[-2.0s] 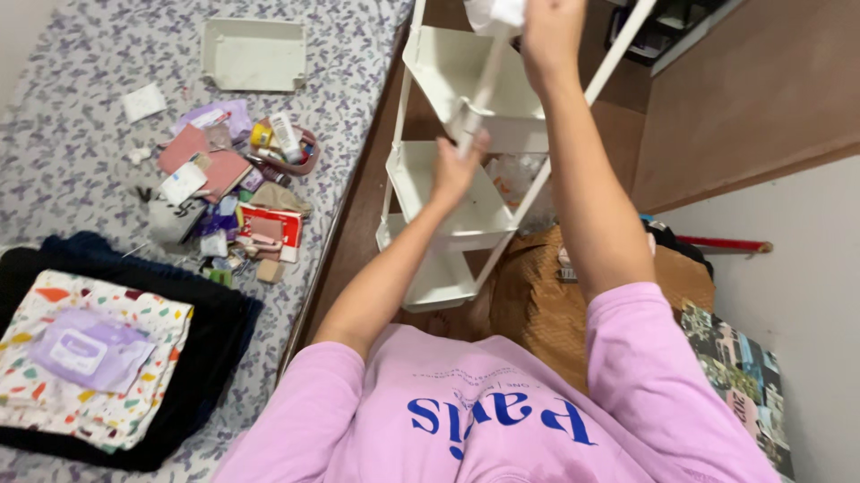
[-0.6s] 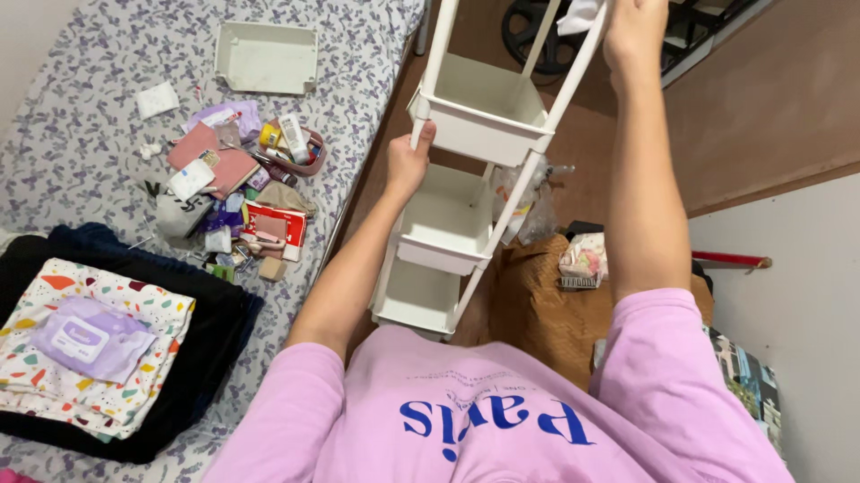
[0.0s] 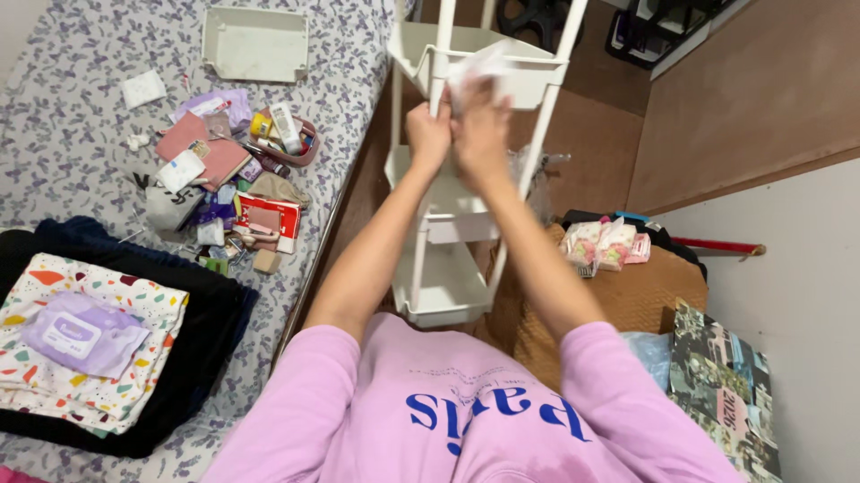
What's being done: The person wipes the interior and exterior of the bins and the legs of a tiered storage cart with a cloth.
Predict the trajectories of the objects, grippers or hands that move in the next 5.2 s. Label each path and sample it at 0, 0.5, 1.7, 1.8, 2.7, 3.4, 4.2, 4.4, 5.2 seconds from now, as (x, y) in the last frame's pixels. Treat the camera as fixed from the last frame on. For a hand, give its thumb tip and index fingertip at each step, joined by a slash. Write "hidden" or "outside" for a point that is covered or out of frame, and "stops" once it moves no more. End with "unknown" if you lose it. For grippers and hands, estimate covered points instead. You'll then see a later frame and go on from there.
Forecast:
white tiered storage cart: (464, 148) (476, 161) (508, 114) (515, 110) (523, 112) (519, 123) (534, 123) (536, 124) (525, 117)
white wipe cloth: (481, 70) (492, 61) (458, 161) (458, 103) (516, 88) (521, 96) (487, 80) (487, 68) (459, 117)
left hand: (446, 88)/(441, 123) (449, 95)/(447, 136) (444, 112)/(445, 105) (452, 117)/(452, 110) (454, 108)/(460, 108) (468, 114)/(466, 105) (467, 119)/(473, 118) (469, 120)/(476, 120) (461, 115)/(469, 114)
right hand: (466, 115)/(477, 78) (497, 102)/(498, 60) (469, 164)/(451, 142) (474, 144)/(458, 126) (517, 108)/(506, 94) (522, 109)/(526, 90) (496, 103)/(483, 69) (474, 117)/(475, 73) (469, 145)/(461, 113)

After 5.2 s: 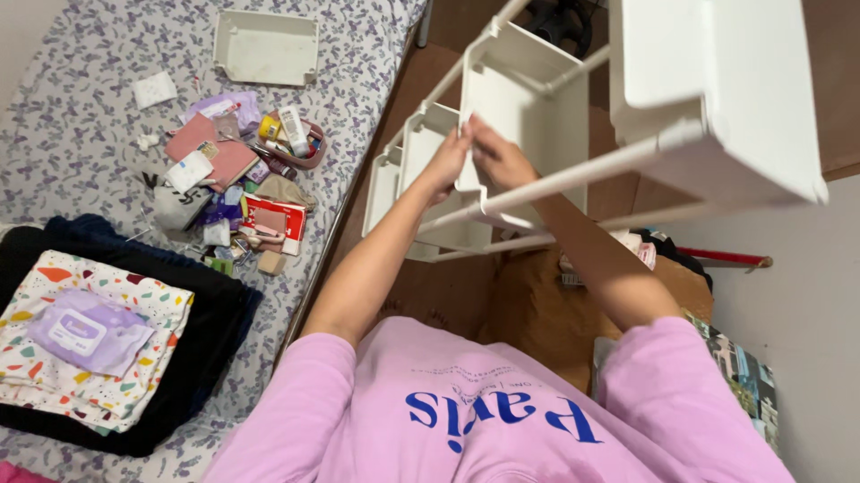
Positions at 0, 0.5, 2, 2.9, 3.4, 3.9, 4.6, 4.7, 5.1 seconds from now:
white tiered storage cart: (531, 127) (521, 122) (540, 128) (506, 144) (517, 151) (522, 132) (549, 151) stops
white wipe cloth: (465, 127) (518, 213) (498, 157) hidden hidden hidden hidden hidden hidden
left hand: (468, 126)/(475, 125) (458, 115)/(462, 107) (474, 130)/(483, 130) (416, 64)/(401, 60) (448, 90)/(438, 116) (438, 111)/(432, 138) (461, 118)/(452, 144) (459, 117)/(450, 145) (476, 128)/(470, 145)
right hand: (475, 155)/(467, 124) (527, 203)/(523, 203) (499, 166)/(499, 148) (729, 4)/(754, 14) (702, 20)/outside (530, 148)/(531, 140) (471, 152)/(472, 139) (481, 151)/(488, 144) (472, 127)/(475, 116)

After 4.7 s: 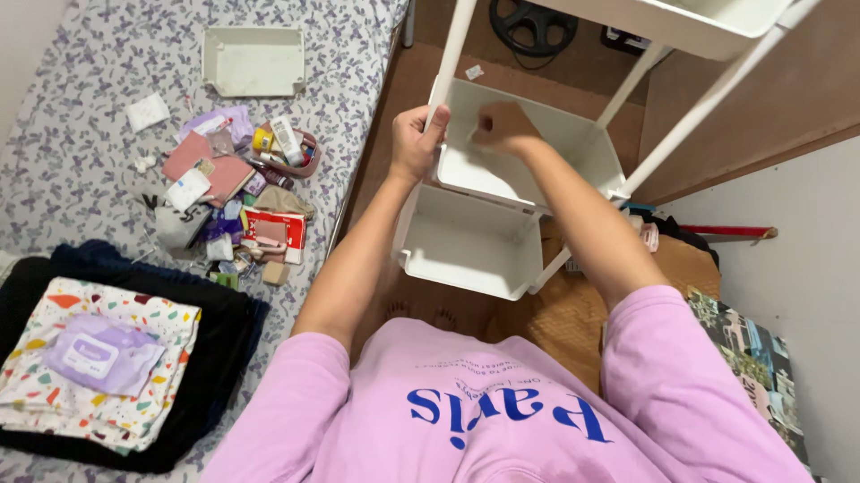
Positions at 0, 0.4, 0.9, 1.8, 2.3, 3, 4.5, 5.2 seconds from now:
white tiered storage cart: (537, 134) (543, 133) (548, 134) (503, 118) (469, 105) (498, 117) (527, 128) (524, 123)
left hand: (445, 109)/(439, 138) (461, 117)/(459, 136) (448, 108)/(444, 137) (452, 102)/(436, 117) (445, 91)/(415, 113) (483, 110)/(460, 133) (485, 104)/(466, 135) (498, 124)/(476, 143)
right hand: (473, 142)/(480, 134) (462, 119)/(465, 107) (463, 162)/(449, 143) (522, 153)/(514, 139) (531, 150)/(510, 128) (544, 132)/(544, 130) (568, 134)/(569, 134) (553, 125)/(555, 118)

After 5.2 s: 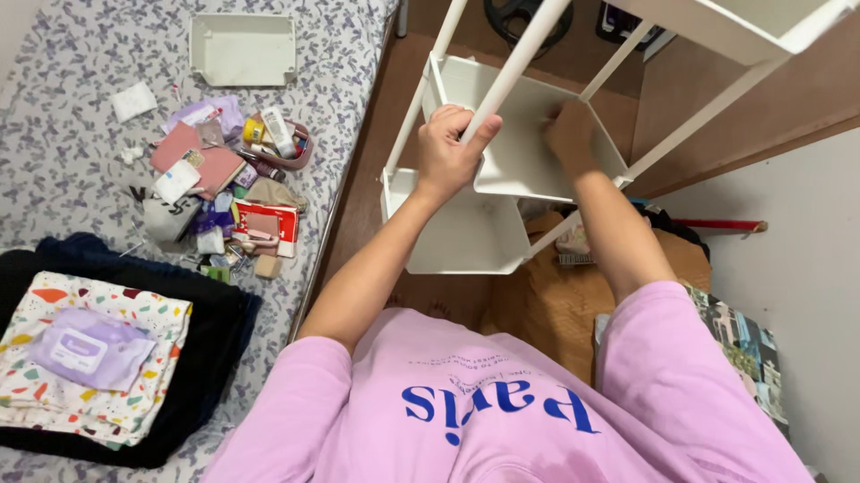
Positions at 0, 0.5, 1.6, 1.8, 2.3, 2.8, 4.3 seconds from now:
white tiered storage cart: (524, 121) (532, 123) (525, 131) (525, 128) (526, 130) (542, 142) (502, 136)
left hand: (499, 121)/(474, 140) (485, 115)/(477, 126) (470, 118)/(455, 142) (469, 111)/(454, 134) (443, 102)/(442, 137) (445, 119)/(442, 152) (446, 103)/(431, 133)
right hand: (549, 121)/(552, 114) (485, 141)/(480, 131) (529, 164)/(521, 152) (486, 176)/(472, 172) (509, 146)/(498, 173) (491, 160)/(486, 153) (481, 167)/(477, 168)

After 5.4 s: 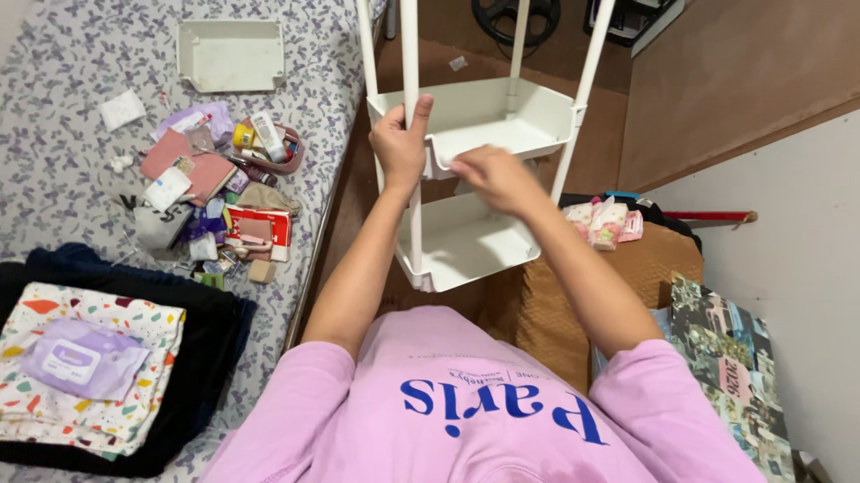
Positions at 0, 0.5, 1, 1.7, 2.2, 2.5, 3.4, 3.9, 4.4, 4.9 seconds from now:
white tiered storage cart: (477, 127) (473, 129) (470, 121) (446, 123) (464, 147) (445, 155) (460, 153) (451, 161) stops
white wipe cloth: (460, 161) hidden hidden (452, 72) (521, 102) (468, 91) (445, 37) (433, 86) (451, 78) (437, 66)
left hand: (428, 97)/(415, 129) (422, 90)/(409, 126) (401, 84)/(391, 123) (447, 110)/(454, 109) (423, 98)/(415, 109) (432, 121)/(426, 133) (420, 120)/(446, 151) (420, 129)/(443, 164) (418, 131)/(448, 162) (411, 114)/(443, 144)
right hand: (457, 166)/(460, 164) (492, 149)/(486, 152) (495, 145)/(503, 153) (477, 64)/(459, 63) (549, 88)/(529, 89) (488, 106)/(492, 80) (441, 59)/(435, 72) (440, 104)/(439, 87) (456, 75)/(446, 69) (441, 63)/(443, 72)

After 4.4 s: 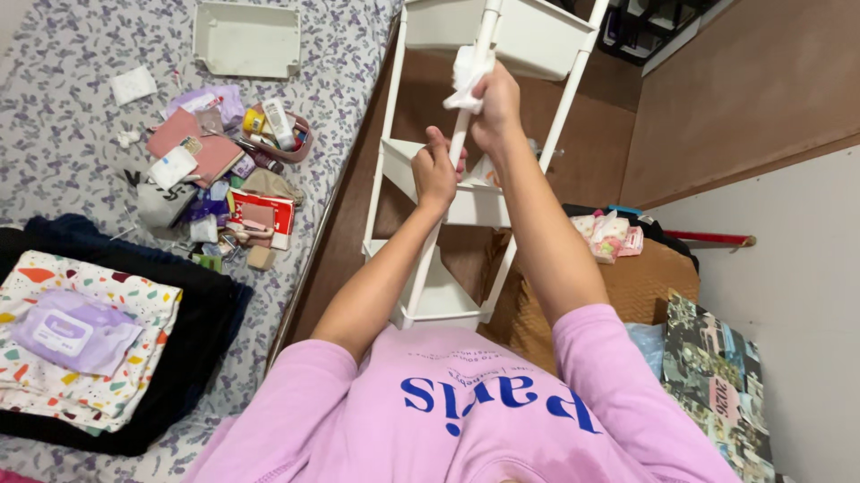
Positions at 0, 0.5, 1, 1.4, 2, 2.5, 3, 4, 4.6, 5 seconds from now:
white tiered storage cart: (464, 161) (463, 162) (460, 153) (464, 157) (455, 138) (455, 148) (467, 150) (498, 167) (487, 144) (484, 168)
white wipe cloth: (468, 78) (454, 65) (540, 128) (540, 35) (520, 115) (522, 120) (538, 26) (602, 111) (489, 125) (568, 111)
left hand: (432, 128)/(459, 161) (426, 110)/(455, 143) (422, 93)/(426, 126) (415, 86)/(423, 123) (402, 86)/(412, 123) (396, 79)/(406, 119) (427, 79)/(409, 81) (430, 98)/(438, 135) (486, 40)/(491, 44) (449, 39)/(465, 77)
right hand: (472, 75)/(463, 68) (459, 62)/(459, 71) (537, 141)/(544, 129) (528, 59)/(552, 29) (516, 122)/(527, 107) (513, 110)/(513, 115) (561, 4)/(526, 36) (601, 110)/(602, 107) (480, 136)/(484, 124) (553, 111)/(562, 108)

